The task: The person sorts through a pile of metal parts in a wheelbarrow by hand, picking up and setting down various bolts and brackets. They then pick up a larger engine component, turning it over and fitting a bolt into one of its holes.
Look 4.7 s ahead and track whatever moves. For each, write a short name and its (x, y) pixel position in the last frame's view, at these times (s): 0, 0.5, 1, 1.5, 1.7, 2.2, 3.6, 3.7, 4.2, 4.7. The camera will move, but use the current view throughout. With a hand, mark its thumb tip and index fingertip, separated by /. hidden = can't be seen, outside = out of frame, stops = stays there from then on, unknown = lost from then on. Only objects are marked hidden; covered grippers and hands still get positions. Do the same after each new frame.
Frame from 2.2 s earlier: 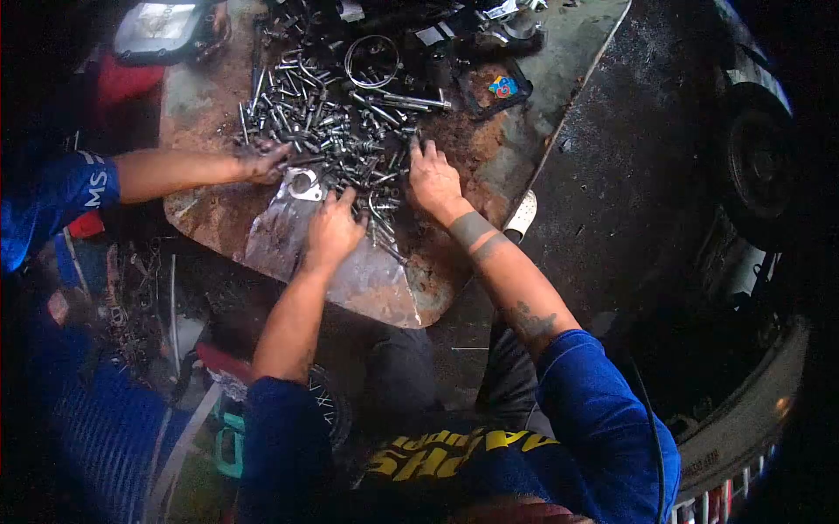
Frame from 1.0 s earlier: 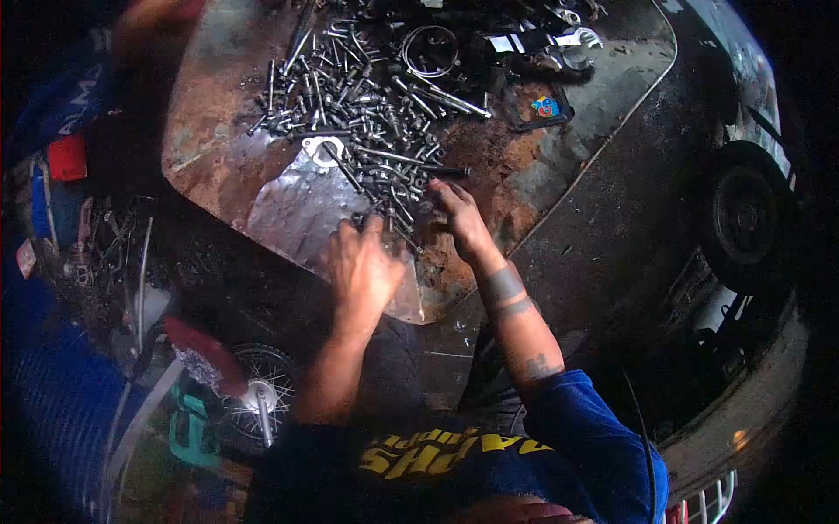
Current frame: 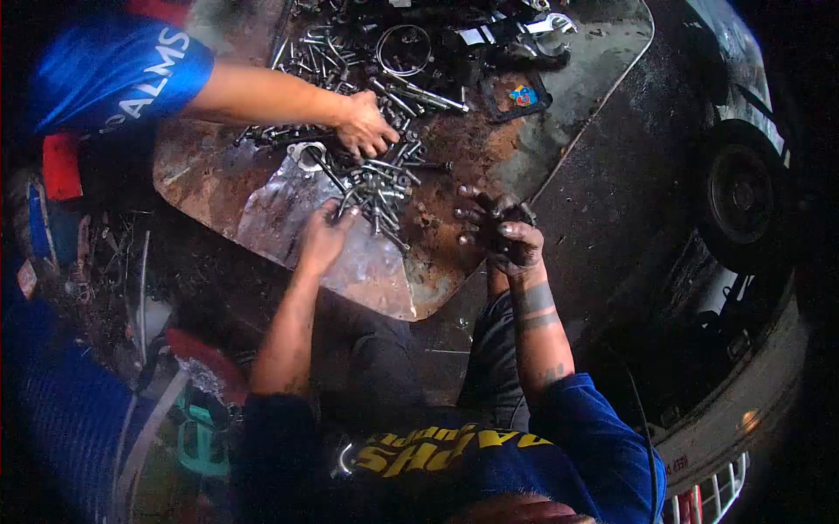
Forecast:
small metal rod piece: (341, 210) (344, 211) (223, 319) (91, 442) hidden hidden hidden hidden hidden hidden
black square metal frame: (515, 94) (515, 94) hidden hidden hidden hidden (509, 105) (495, 112) (455, 113) (455, 113)
left hand: (364, 211)/(346, 200) (360, 208)/(355, 199) (219, 317)/(224, 311) (97, 433)/(99, 433) (111, 420)/(114, 410) (152, 422)/(145, 412) (292, 86)/(248, 77) (300, 88)/(255, 78) (340, 146)/(323, 124) (304, 135)/(277, 126)
right hand: (516, 226)/(496, 198) (536, 193)/(482, 192) (382, 251)/(353, 258) (221, 290)/(219, 303) (211, 316)/(216, 311) (220, 438)/(189, 399) (435, 118)/(466, 86) (428, 117)/(460, 85) (408, 121)/(411, 111) (395, 150)/(392, 132)

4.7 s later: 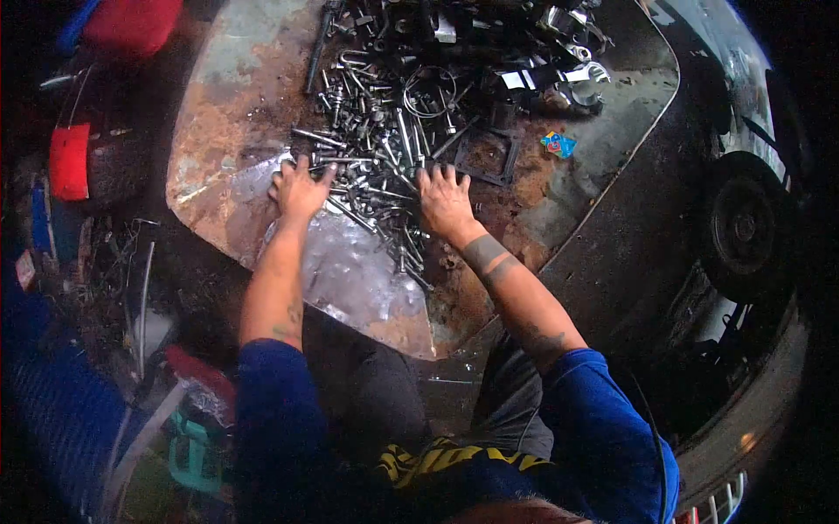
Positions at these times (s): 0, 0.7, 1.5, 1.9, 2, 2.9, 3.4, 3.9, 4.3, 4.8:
first handful of steel bolts: hidden hidden (396, 205) (411, 235) (416, 245) (335, 418) (332, 457) outside outside outside
left hand: (333, 167)/(303, 153) (354, 141)/(321, 113) (388, 174)/(390, 184) (413, 219)/(410, 212) (414, 235)/(401, 215) (267, 443)/(302, 430) (274, 495)/(294, 489) outside outside outside
right hand: (426, 190)/(424, 171) (401, 223)/(442, 174) (408, 175)/(437, 183) (423, 188)/(415, 193) (421, 205)/(420, 200) (289, 357)/(327, 315) (285, 397)/(311, 359) (219, 508)/(255, 483) outside/(176, 516) outside/(145, 516)

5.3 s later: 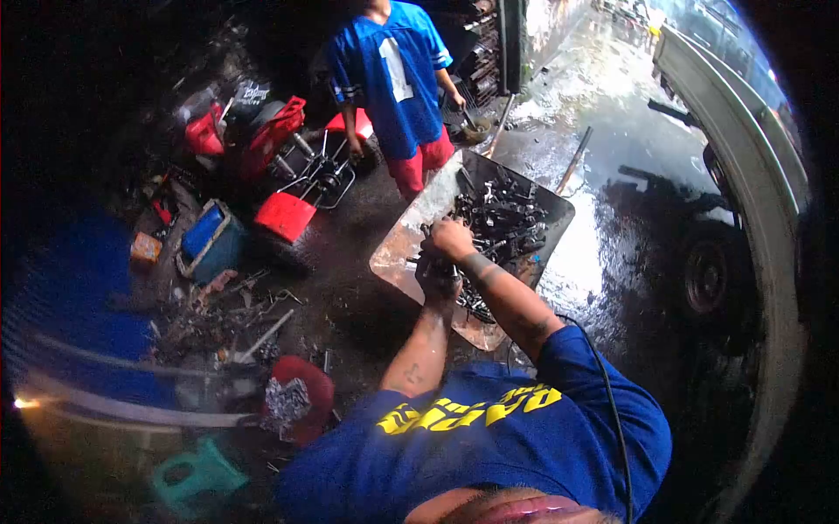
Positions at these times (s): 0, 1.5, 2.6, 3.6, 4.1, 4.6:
first handful of steel bolts: (437, 262) (431, 265) (430, 268) (282, 267) (238, 230) (188, 232)
left hand: (429, 249)/(438, 235) (440, 260)/(433, 248) (422, 260)/(425, 249) (268, 269)/(270, 255) (222, 234)/(227, 221) (172, 234)/(176, 224)
right hand: (427, 236)/(435, 231) (422, 238)/(431, 234) (429, 237)/(433, 238) (266, 251)/(267, 248) (232, 222)/(233, 219) (181, 231)/(181, 227)

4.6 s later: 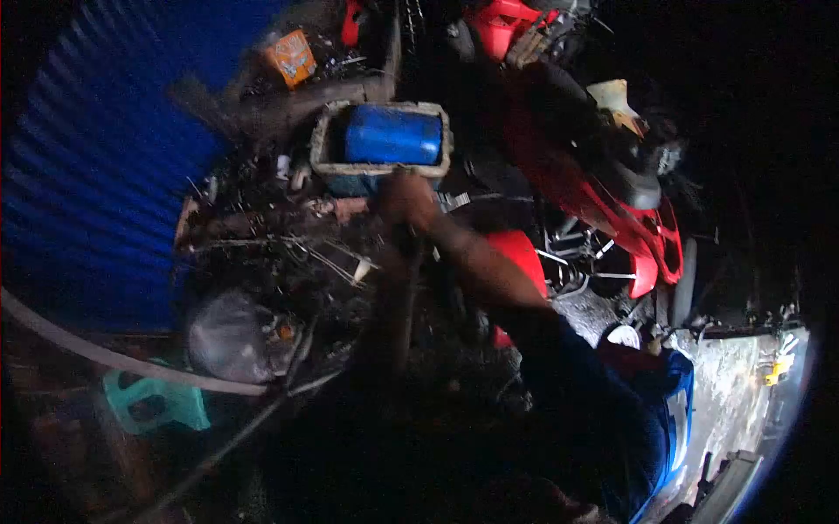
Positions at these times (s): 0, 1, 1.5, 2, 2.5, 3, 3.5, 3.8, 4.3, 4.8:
left hand: (367, 193)/(389, 178) (326, 309)/(325, 310) (404, 258)/(403, 251) (468, 396)/(465, 388) (523, 447)/(523, 438) (516, 496)/(517, 487) (509, 505)/(522, 501) (514, 494)/(525, 491) (513, 505)/(519, 496) (523, 493)/(527, 489)
right hand: (386, 193)/(388, 179) (553, 399)/(579, 402) outside outside outside outside outside (520, 514)/(519, 510) (529, 507)/(527, 499) (515, 511)/(513, 504)

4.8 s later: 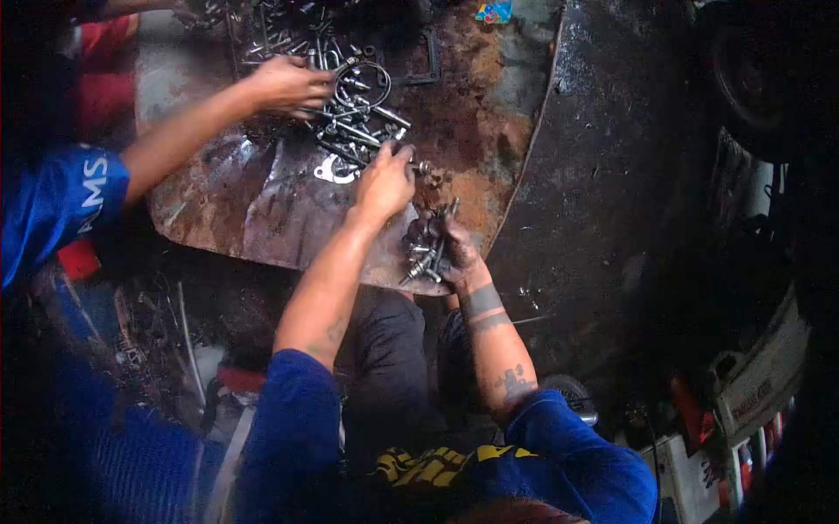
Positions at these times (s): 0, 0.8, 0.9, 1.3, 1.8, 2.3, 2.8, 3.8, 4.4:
second handful of steel bolts: (426, 252) (432, 235) (431, 234) (432, 231) (429, 225) (433, 218) (429, 225) stops
coiled wire ring: (362, 84) hidden hidden hidden (245, 112) hidden hidden hidden hidden
left hand: (407, 166)/(407, 145) (301, 40)/(294, 47) (266, 17)/(264, 24) (256, 6)/outside (283, 92)/(253, 83) (260, 85)/(239, 67) (273, 86)/(258, 66) (283, 42)/(261, 21) (283, 36)/(264, 20)
right hand: (448, 215)/(424, 210) (444, 210)/(428, 206) (443, 208)/(428, 205) (452, 200)/(433, 202) (442, 213)/(424, 199) (442, 210)/(422, 196) (440, 195)/(426, 198) (435, 203)/(425, 207) (436, 205)/(424, 209)

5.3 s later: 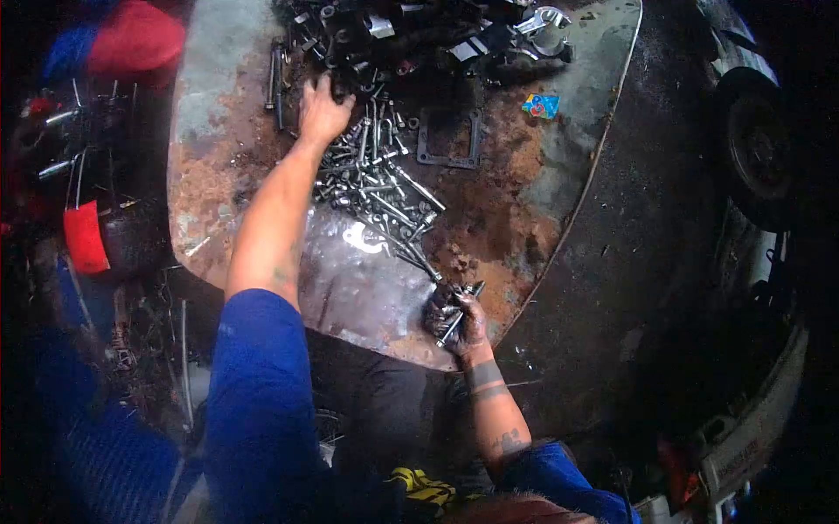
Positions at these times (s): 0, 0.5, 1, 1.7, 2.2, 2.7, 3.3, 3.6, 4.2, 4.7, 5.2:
small dark metal part: hidden (356, 107) (364, 85) (119, 407) hidden hidden hidden hidden hidden hidden hidden
left hand: (353, 95)/(323, 73) (360, 106)/(336, 89) (384, 92)/(341, 61) (141, 403)/(131, 405) (286, 302)/(268, 281) (365, 169)/(319, 132) (366, 125)/(341, 93) (403, 119)/(392, 90) (394, 201)/(372, 160) (401, 250)/(387, 209) (421, 307)/(405, 276)
right hand: (460, 292)/(449, 292) (460, 292)/(449, 296) (460, 292)/(450, 295) (444, 294)/(426, 296) (451, 297)/(439, 298) (468, 298)/(443, 300) (462, 289)/(438, 301) (464, 295)/(442, 303) (462, 289)/(443, 303) (467, 284)/(443, 293) (453, 278)/(428, 276)

